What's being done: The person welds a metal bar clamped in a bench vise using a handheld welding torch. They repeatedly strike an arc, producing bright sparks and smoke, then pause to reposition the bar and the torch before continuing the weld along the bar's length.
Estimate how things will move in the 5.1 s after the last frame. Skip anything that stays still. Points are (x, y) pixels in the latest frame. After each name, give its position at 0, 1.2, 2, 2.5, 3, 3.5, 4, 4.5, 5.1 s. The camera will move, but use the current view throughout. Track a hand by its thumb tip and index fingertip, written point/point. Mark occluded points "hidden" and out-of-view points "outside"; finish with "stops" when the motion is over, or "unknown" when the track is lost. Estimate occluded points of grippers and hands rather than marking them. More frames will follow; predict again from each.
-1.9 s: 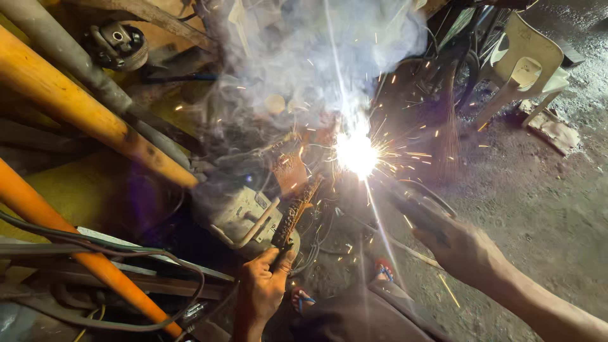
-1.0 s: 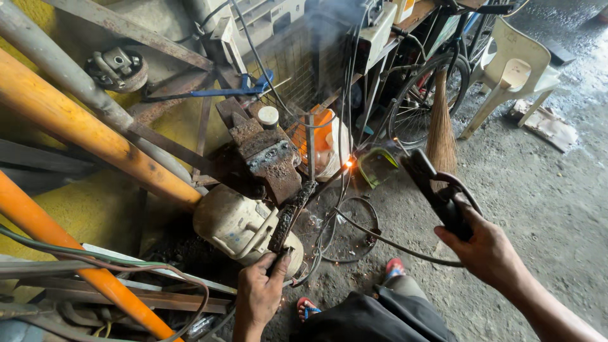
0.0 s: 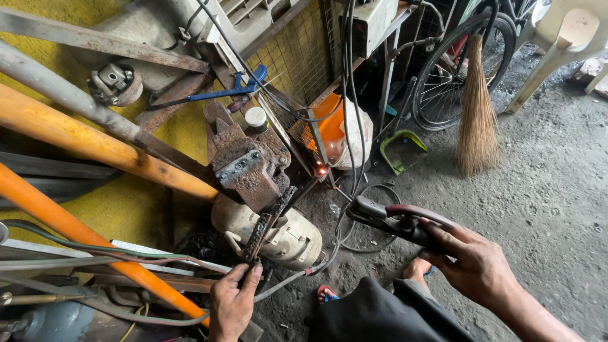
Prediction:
black welding electrode holder: (399, 224) (384, 212) (399, 221) (404, 201) (389, 215) stops
left hand: (257, 268)/(260, 271) (259, 269)/(263, 274) (261, 268)/(257, 276) (259, 270)/(263, 274) (258, 272)/(262, 273) (258, 272)/(264, 281) stops
right hand: (423, 259)/(421, 220) (403, 247)/(401, 206) (426, 251)/(409, 234) (416, 243)/(428, 208) (413, 249)/(417, 218) stops

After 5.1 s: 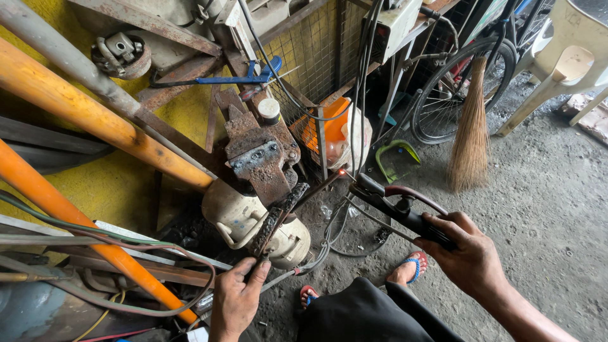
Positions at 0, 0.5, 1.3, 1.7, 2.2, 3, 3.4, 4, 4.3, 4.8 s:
black welding electrode holder: (399, 209) (405, 212) (410, 212) (419, 195) (402, 210) (400, 212) stops
right hand: (420, 247)/(424, 217) (434, 243)/(422, 229) (427, 245)/(423, 232) (426, 233)/(441, 208) (419, 245)/(430, 220) (417, 249)/(427, 222) (417, 251)/(425, 224) (416, 251)/(425, 224) (416, 250)/(425, 224) (423, 251)/(417, 237)

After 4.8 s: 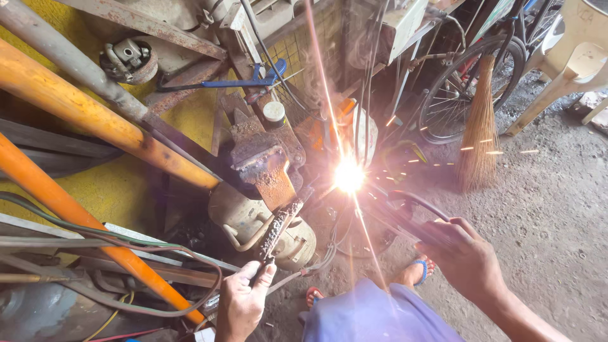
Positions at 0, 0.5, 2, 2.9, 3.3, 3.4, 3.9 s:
spatter-covered metal ground clamp: (281, 224) (283, 224) (283, 225) (283, 225) (282, 222) (282, 221) (280, 212)
left hand: (271, 267)/(269, 277) (274, 267)/(271, 275) (271, 268)/(274, 274) (273, 267)/(272, 277) (274, 263)/(270, 273) (274, 263)/(270, 272) (271, 252)/(268, 258)
right hand: (428, 251)/(422, 237) (422, 247)/(432, 223) (419, 248)/(428, 224) (420, 247)/(428, 224) (429, 244)/(426, 226) (428, 242)/(424, 227) (425, 239)/(414, 227)

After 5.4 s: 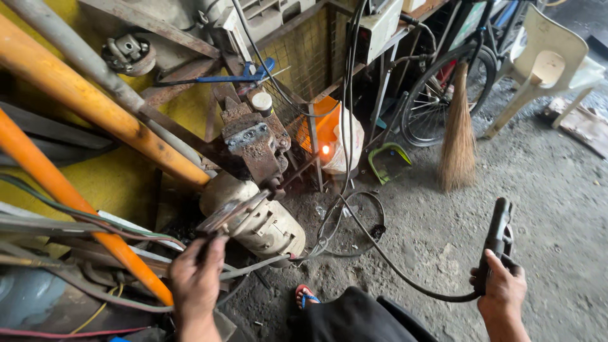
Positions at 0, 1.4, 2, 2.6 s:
black welding electrode holder: (495, 242) (556, 162) (527, 83) (499, 11)
spatter-covered metal ground clamp: (233, 215) (448, 150) outside outside
left hand: (221, 244)/(228, 244) (367, 208)/(364, 208) (417, 244)/(412, 250) (408, 227)/(401, 238)
right hand: (490, 251)/(500, 256) (545, 188)/(561, 171) (541, 110)/(533, 86) (512, 38)/(508, 13)

